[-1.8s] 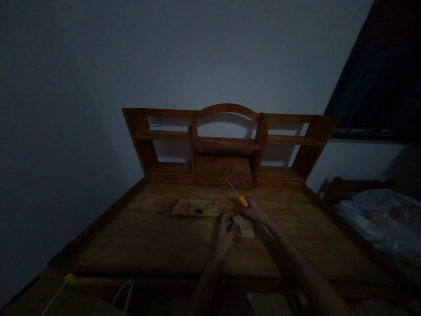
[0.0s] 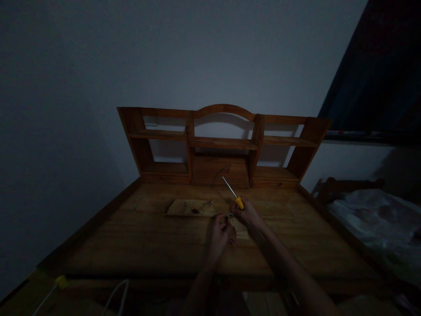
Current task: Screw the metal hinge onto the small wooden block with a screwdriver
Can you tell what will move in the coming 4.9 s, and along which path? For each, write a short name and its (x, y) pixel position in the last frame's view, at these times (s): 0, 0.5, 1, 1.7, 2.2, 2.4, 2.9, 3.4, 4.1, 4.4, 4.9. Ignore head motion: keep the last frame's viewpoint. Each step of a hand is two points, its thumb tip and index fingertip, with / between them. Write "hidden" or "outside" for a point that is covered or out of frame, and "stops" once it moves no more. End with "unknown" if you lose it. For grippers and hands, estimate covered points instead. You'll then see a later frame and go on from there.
yellow and black screwdriver: (238, 201) (239, 204) (246, 199) (238, 205) (237, 204) (238, 205) (255, 192) (251, 193) (248, 194) stops
right hand: (233, 209)/(234, 206) (235, 211)/(236, 208) (242, 203)/(243, 204) (236, 212)/(240, 209) (234, 210)/(238, 208) (235, 211)/(239, 208) (258, 196)/(259, 191) (246, 191)/(255, 187) (242, 193)/(251, 188) stops

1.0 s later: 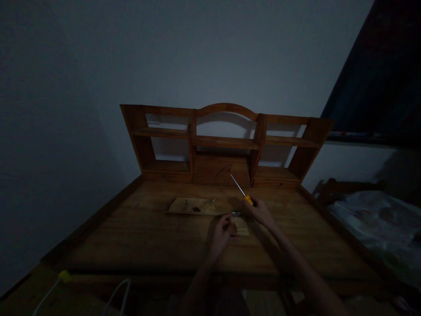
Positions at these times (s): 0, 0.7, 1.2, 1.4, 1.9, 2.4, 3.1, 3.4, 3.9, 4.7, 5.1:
yellow and black screwdriver: (247, 198) (240, 204) (238, 203) (239, 204) (257, 191) (253, 192) (250, 193) (248, 194) (248, 194) (247, 198) (248, 189)
right hand: (244, 202)/(245, 203) (237, 210)/(241, 208) (235, 209)/(239, 207) (236, 210)/(241, 207) (260, 195)/(261, 190) (249, 190)/(258, 186) (244, 192)/(253, 188) (242, 192)/(251, 187) (243, 193)/(251, 189) (245, 199)/(248, 189) (244, 187)/(252, 182)

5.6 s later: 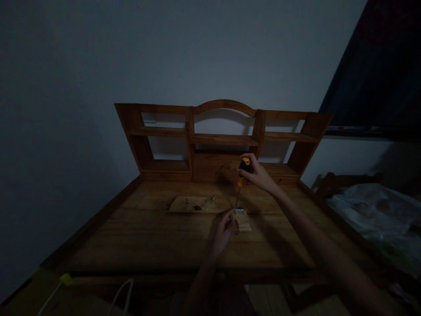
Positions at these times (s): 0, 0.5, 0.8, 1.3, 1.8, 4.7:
yellow and black screwdriver: (241, 178) (240, 180) (241, 182) (241, 183) (237, 187) (241, 184)
left hand: (236, 220)/(235, 210) (235, 220)/(232, 211) (234, 220)/(232, 211) (235, 219)/(232, 211) (234, 220)/(231, 211) (251, 176)/(254, 168)
right hand: (240, 171)/(242, 160) (240, 171)/(242, 166) (236, 173)/(237, 171) (238, 174)/(238, 169) (236, 179)/(233, 172) (258, 212)/(256, 210)

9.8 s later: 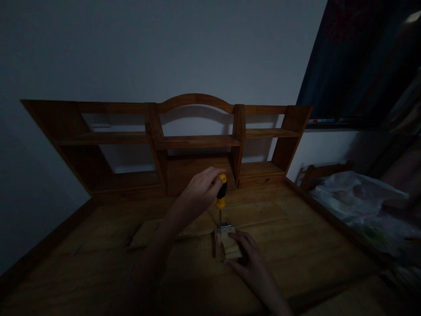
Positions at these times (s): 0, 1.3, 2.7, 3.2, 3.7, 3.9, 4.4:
left hand: (223, 179)/(230, 174) (234, 183)/(226, 177) (231, 181)/(227, 178) (226, 181)/(228, 180) (231, 184)/(223, 178) (229, 184)/(225, 178) (211, 182)/(226, 180)

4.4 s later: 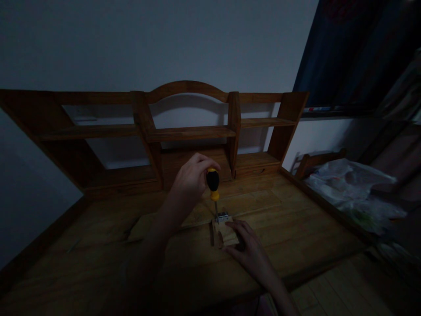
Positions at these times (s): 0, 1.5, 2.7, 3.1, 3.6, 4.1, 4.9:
left hand: (206, 172)/(221, 170) (219, 175)/(218, 163) (218, 176)/(218, 164) (223, 178)/(218, 170) (214, 174)/(214, 171) (216, 173)/(217, 168) (218, 175)/(220, 165)
right hand: (228, 247)/(227, 225) (228, 248)/(228, 225) (226, 247)/(227, 225) (227, 247)/(228, 225) (226, 247)/(226, 224) (226, 247)/(227, 224) (232, 234)/(230, 221)

